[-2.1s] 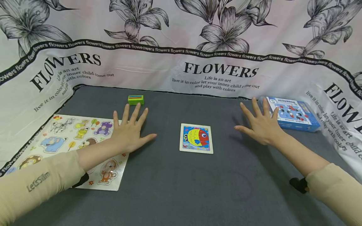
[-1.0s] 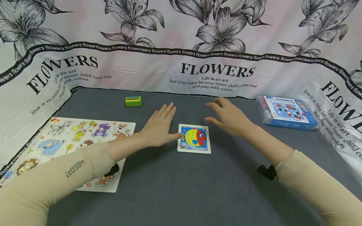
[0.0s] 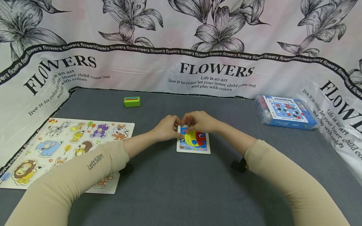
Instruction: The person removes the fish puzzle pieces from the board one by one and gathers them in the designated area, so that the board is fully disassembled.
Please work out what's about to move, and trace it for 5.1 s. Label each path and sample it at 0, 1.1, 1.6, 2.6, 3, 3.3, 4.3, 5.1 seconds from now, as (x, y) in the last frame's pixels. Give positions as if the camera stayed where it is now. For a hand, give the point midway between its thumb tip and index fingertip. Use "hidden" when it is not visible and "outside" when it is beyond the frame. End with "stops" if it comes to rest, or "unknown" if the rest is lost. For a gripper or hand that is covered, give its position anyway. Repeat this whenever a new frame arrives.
blue corner puzzle piece: (184, 131) (184, 131) (185, 130) (184, 131) (184, 130) (185, 128) (218, 118) (224, 133)
right hand: (187, 129) (187, 131) (186, 131) (186, 129) (186, 128) (186, 126) (219, 114) (226, 130)

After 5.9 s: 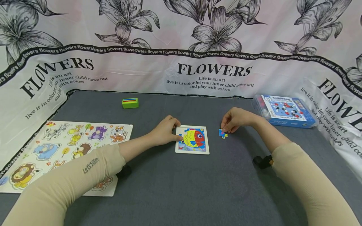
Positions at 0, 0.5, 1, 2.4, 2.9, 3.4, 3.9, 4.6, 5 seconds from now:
yellow and blue edge puzzle piece: (192, 131) (192, 131) (192, 131) (190, 132) (190, 132) (190, 131) (190, 131) (190, 131) (195, 124)
right hand: (224, 130) (223, 128) (206, 124) (191, 133) (191, 133) (191, 133) (191, 131) (192, 128) (197, 121)

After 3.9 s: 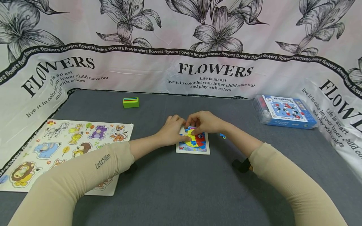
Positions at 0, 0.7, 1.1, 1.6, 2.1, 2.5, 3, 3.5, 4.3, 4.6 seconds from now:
yellow and blue edge puzzle piece: (191, 131) (191, 131) (196, 124) (219, 124) (233, 131) (236, 133) stops
left hand: (192, 132) (192, 132) (192, 132) (192, 132) (192, 132) (192, 132) (192, 132) (192, 132) (198, 132) (200, 133)
right hand: (191, 131) (192, 128) (198, 121) (221, 121) (233, 127) (236, 130) (236, 130) (236, 130) (208, 126) (202, 128)

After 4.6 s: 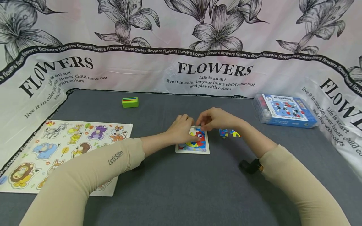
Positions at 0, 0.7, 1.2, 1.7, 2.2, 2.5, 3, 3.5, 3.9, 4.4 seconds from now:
red and blue corner puzzle piece: (201, 132) (199, 133) (199, 133) (199, 132) (200, 132) (199, 131) (200, 130) (202, 128) (214, 128) (235, 128)
right hand: (202, 128) (200, 134) (201, 135) (201, 135) (200, 132) (200, 132) (201, 128) (204, 126) (215, 124) (235, 124)

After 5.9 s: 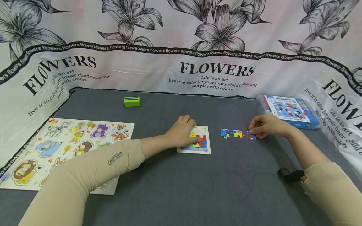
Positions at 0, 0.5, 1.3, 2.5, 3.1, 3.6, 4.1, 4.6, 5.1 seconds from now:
left hand: (201, 133) (200, 133) (189, 131) (189, 136) stops
right hand: (250, 131) (240, 122) (204, 127) (188, 138) (188, 139) (188, 139) (187, 138) (187, 138) (187, 134)

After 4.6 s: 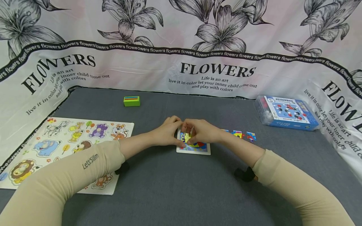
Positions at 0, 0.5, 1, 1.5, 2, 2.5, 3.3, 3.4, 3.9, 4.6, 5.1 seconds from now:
fish tail puzzle piece: (186, 137) (185, 136) (186, 133) (200, 132) (217, 136) (226, 142) stops
right hand: (188, 138) (187, 134) (188, 131) (202, 129) (219, 134) (227, 138) (228, 140) (228, 140) (228, 141) (218, 132) (199, 136)

